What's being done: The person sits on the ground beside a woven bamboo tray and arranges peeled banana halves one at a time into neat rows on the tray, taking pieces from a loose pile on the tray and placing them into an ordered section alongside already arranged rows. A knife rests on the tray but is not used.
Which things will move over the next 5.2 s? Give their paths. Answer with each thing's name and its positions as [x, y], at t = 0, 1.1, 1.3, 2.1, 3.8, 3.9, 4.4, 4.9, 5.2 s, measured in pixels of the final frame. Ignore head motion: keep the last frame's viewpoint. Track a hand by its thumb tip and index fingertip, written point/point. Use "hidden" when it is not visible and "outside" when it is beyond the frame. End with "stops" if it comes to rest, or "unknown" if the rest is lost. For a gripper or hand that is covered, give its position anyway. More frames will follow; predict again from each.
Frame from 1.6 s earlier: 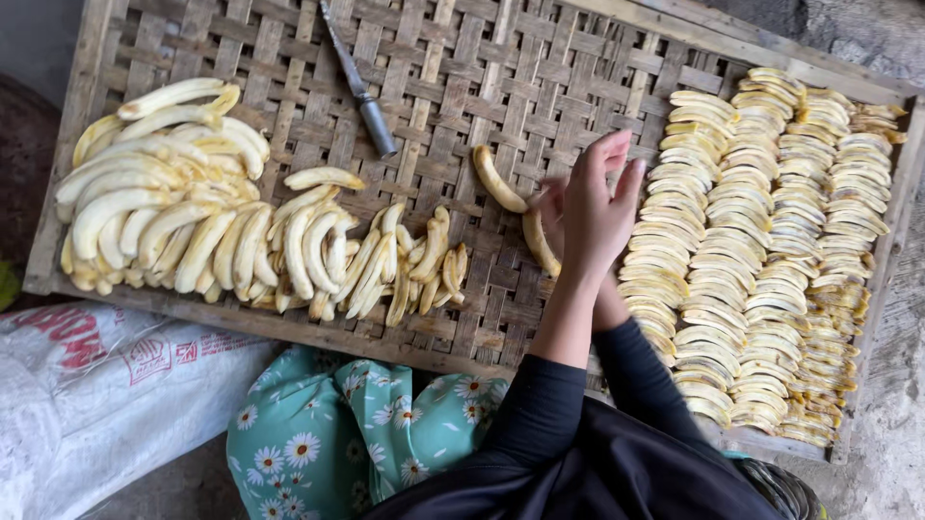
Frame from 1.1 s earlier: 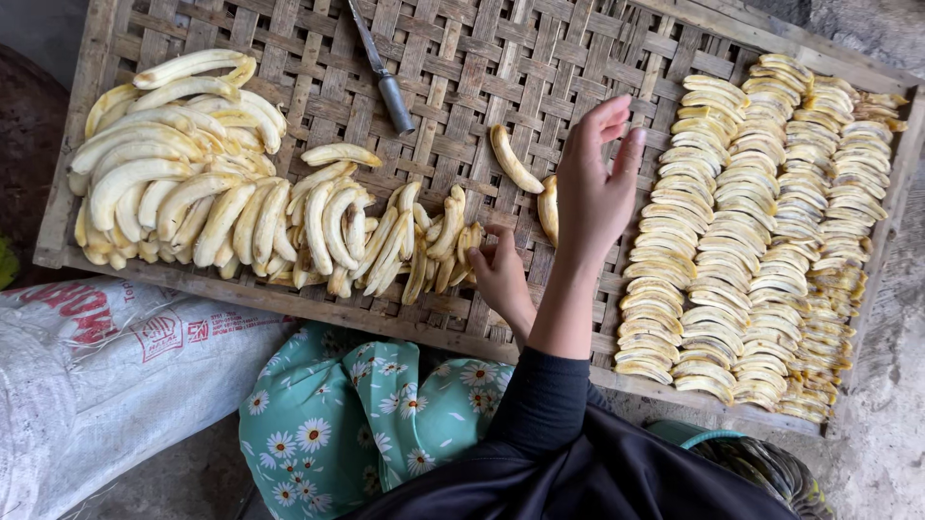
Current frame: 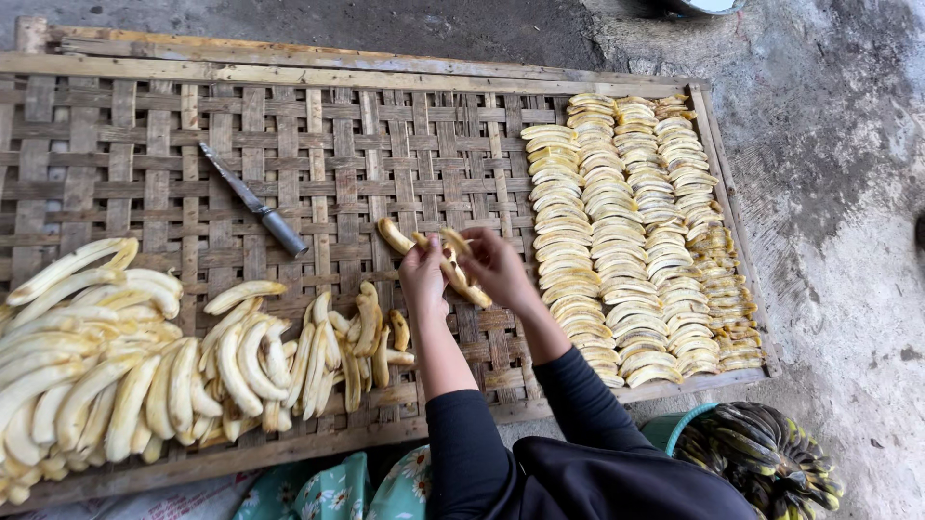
short thin banana slice: [454, 241] [475, 224] [467, 220] hidden [537, 106] stops
small yellow banana slice: [399, 329] [399, 329] [399, 329] [399, 329] [399, 329] [399, 329] [393, 332] [433, 243] [455, 196]
left hand: [432, 240]/[438, 241] [459, 237]/[445, 220] [459, 231]/[441, 215] [450, 213]/[430, 200] [436, 203]/[416, 190] [472, 198]/[450, 183] [508, 192]/[484, 173] [487, 190]/[463, 169] [408, 208]/[391, 195]
right hand: [462, 260]/[460, 241] [487, 205]/[474, 195] [477, 214]/[465, 208] [558, 110]/[556, 99] [575, 91]/[572, 87] [555, 97]/[557, 94] [412, 346]/[392, 335] [408, 344]/[395, 337] [481, 203]/[461, 186]

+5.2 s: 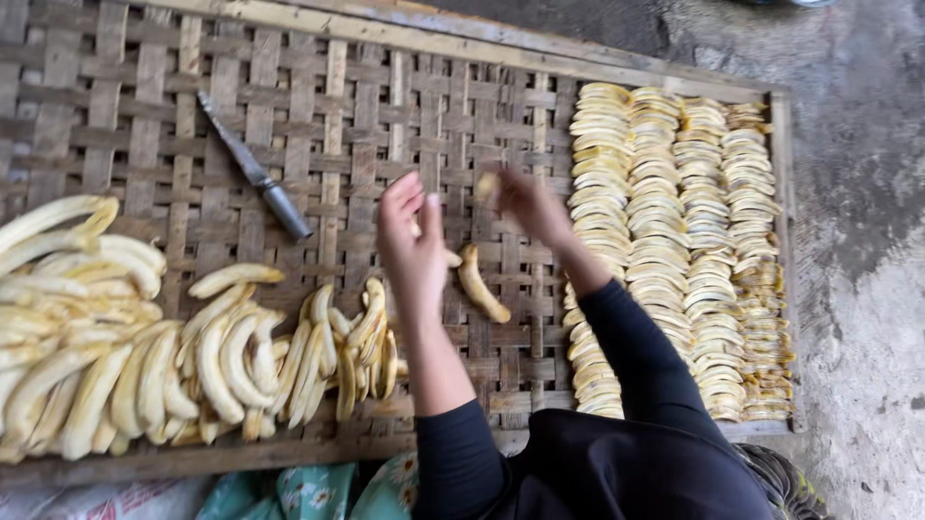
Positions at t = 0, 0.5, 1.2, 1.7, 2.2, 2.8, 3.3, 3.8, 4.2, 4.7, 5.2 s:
curved peeled banana: [448, 257] [448, 257] [448, 257] [420, 237] [340, 197] [57, 145] stops
peeled banana with brownish tips: [478, 286] [478, 286] [471, 274] [451, 210] [360, 188] [106, 179] stops
small yellow banana slice: [487, 185] [601, 78] stops
pale arched banana piece: [236, 276] [236, 276] [236, 276] [236, 276] [236, 276] [205, 277] [250, 287] [272, 248] [284, 227] [301, 244] [417, 256]
thin yellowish banana slice: hidden hidden hidden hidden [405, 280] [384, 256] [365, 235] [531, 354] [524, 388] [528, 398] [547, 417]
left hand: [435, 197]/[417, 178] [420, 200]/[403, 185] [404, 216]/[400, 204] [343, 252]/[325, 242] [167, 352]/[144, 350] [114, 387]/[92, 388] [317, 271]/[296, 260] [294, 208]/[271, 197] [297, 226]/[267, 214] [304, 241]/[268, 220] [402, 223]/[408, 199]
right hand: [512, 193]/[494, 171] [607, 69]/[606, 60] [471, 298]/[481, 244] [463, 227]/[469, 189] [372, 196]/[377, 156] [252, 263]/[227, 230] [356, 220]/[347, 211] [545, 345]/[552, 338] [542, 383]/[543, 377] [546, 399]/[537, 380] [546, 381]/[546, 357]

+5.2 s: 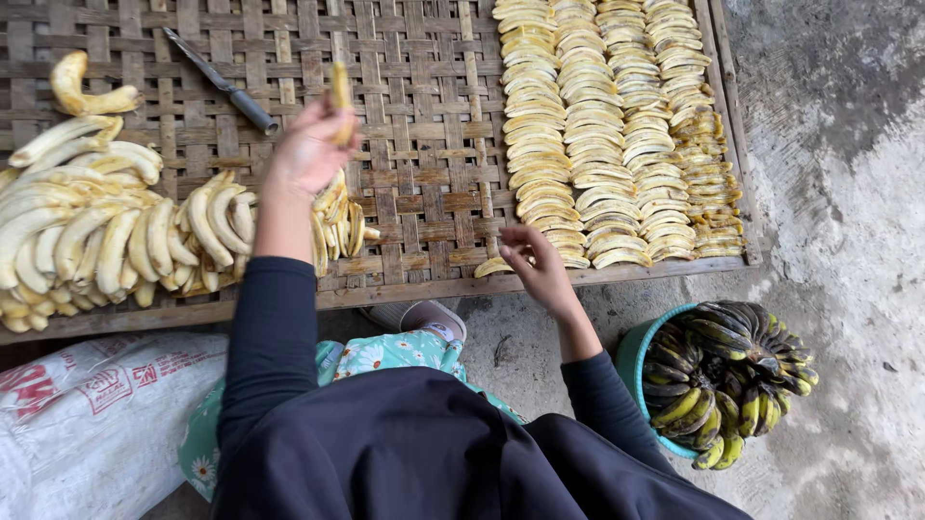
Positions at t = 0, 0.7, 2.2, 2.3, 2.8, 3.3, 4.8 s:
pale arched banana piece: [340, 101] [491, 242] [493, 248] stops
long yellow peeled banana: [332, 188] [332, 188] hidden hidden [292, 123] [278, 195] [295, 195]
left hand: [351, 116]/[354, 97] [483, 227]/[477, 215] [343, 172]/[314, 144] [341, 170]/[316, 144] [308, 119]/[297, 106] [288, 186]/[278, 175] [305, 187]/[290, 173]
right hand: [504, 248]/[503, 229] [500, 225]/[496, 219] [493, 228]/[486, 222] [487, 224]/[481, 218] [347, 229]/[353, 193] [353, 220]/[352, 188] [492, 220]/[493, 214]

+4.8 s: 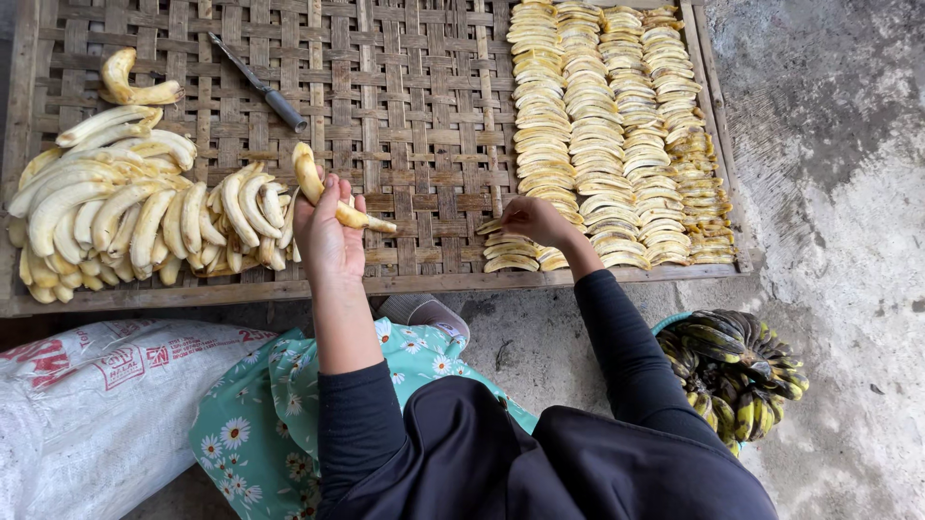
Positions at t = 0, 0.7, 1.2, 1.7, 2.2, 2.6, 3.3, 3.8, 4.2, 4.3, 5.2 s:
long yellow peeled banana: [318, 191] [277, 193] [297, 187] [315, 186] [316, 185] [319, 185] [321, 184] [359, 172] [411, 191] [406, 206] [486, 193]
thin curved banana slice: hidden hidden [412, 198] [486, 217] [482, 222] [489, 222] [477, 223] [484, 224] [484, 224] [484, 224] hidden
left hand: [330, 182]/[316, 169] [293, 182]/[275, 169] [313, 178]/[298, 164] [330, 177]/[315, 163] [331, 177]/[317, 164] [335, 176]/[321, 163] [335, 177]/[321, 164] [342, 174]/[359, 157] [425, 184]/[423, 188] [423, 190]/[418, 199] [461, 218]/[453, 186]
right hand: [499, 227]/[500, 222] [361, 224]/[355, 196] [428, 199]/[420, 194] [491, 211]/[489, 205] [488, 212]/[486, 208] [521, 220]/[522, 211] [482, 223]/[471, 205] [471, 210]/[467, 197] [437, 198]/[430, 169] [454, 194]/[444, 172] [491, 176]/[486, 171]

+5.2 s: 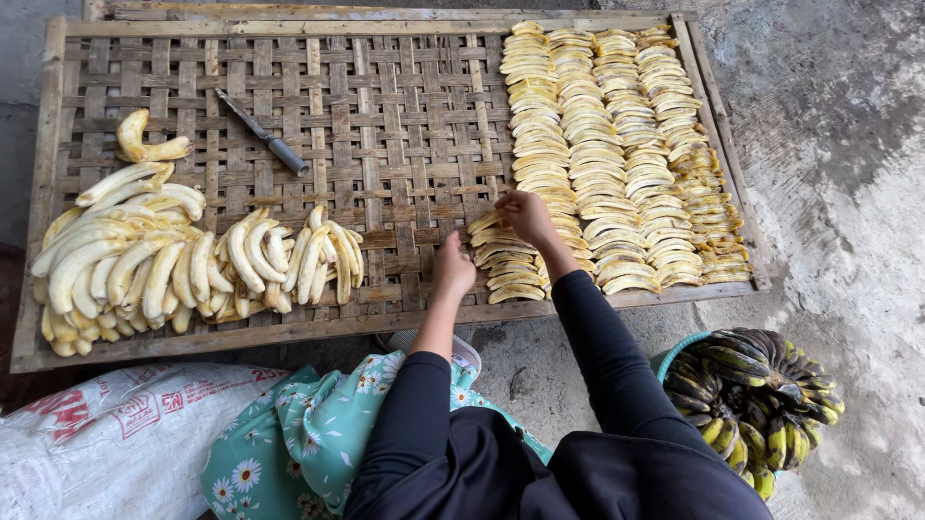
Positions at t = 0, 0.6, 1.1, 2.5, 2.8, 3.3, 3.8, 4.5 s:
pale split banana piece: [344, 257] [360, 239] [375, 222] [454, 206] [460, 199] [470, 205] [439, 218] [473, 184]
left hand: [466, 248]/[456, 217] [324, 205]/[312, 188] [356, 209]/[358, 220] [464, 190]/[465, 185] [468, 190]/[461, 181] [486, 184]/[491, 187] [438, 176]/[423, 175] [436, 168]/[426, 165]
right hand: [493, 204]/[488, 200] [358, 249]/[374, 208] [367, 236]/[368, 221] [477, 194]/[469, 183] [487, 207]/[473, 191] [477, 190]/[468, 167] [498, 185]/[492, 177] [475, 171]/[468, 167]

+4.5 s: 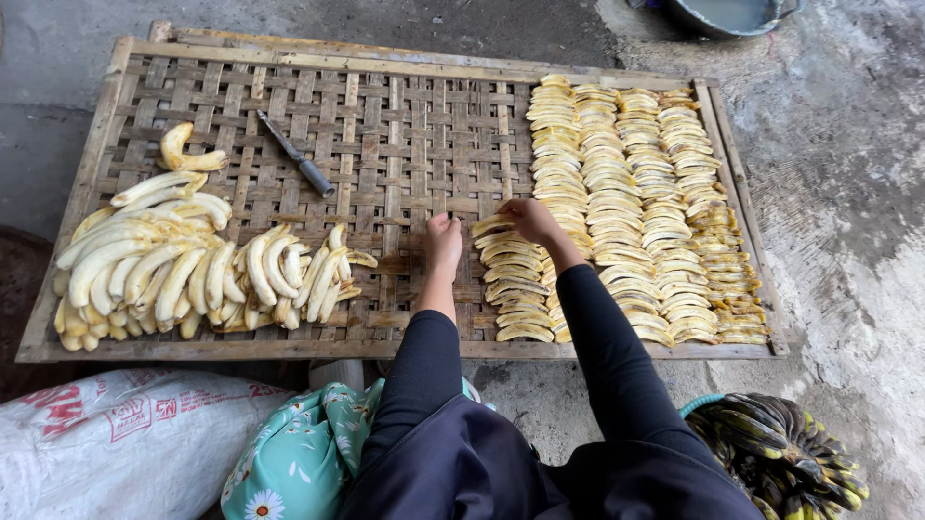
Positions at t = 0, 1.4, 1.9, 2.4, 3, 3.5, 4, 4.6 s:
long pale banana half: [327, 277] hidden [288, 167] [383, 191] [455, 208] [461, 198] [494, 209] [496, 206]
slender banana slice: hidden hidden [356, 262] [465, 212] [495, 219] [499, 227] [499, 227] hidden
small banana slice: hidden hidden hidden hidden [347, 296] [347, 296] [347, 296] [389, 266]
left hand: [458, 203]/[448, 200] [346, 230]/[337, 233] [316, 169]/[307, 166] [404, 165]/[408, 168] [476, 201]/[465, 208] [479, 190]/[472, 193] [464, 212]/[467, 211] [339, 109]/[331, 89]
right hand: [495, 210]/[488, 206] [348, 265]/[345, 233] [338, 246]/[341, 244] [465, 198]/[461, 191] [499, 209]/[493, 205] [480, 201]/[475, 190] [512, 201]/[505, 195] [304, 248]/[311, 212]

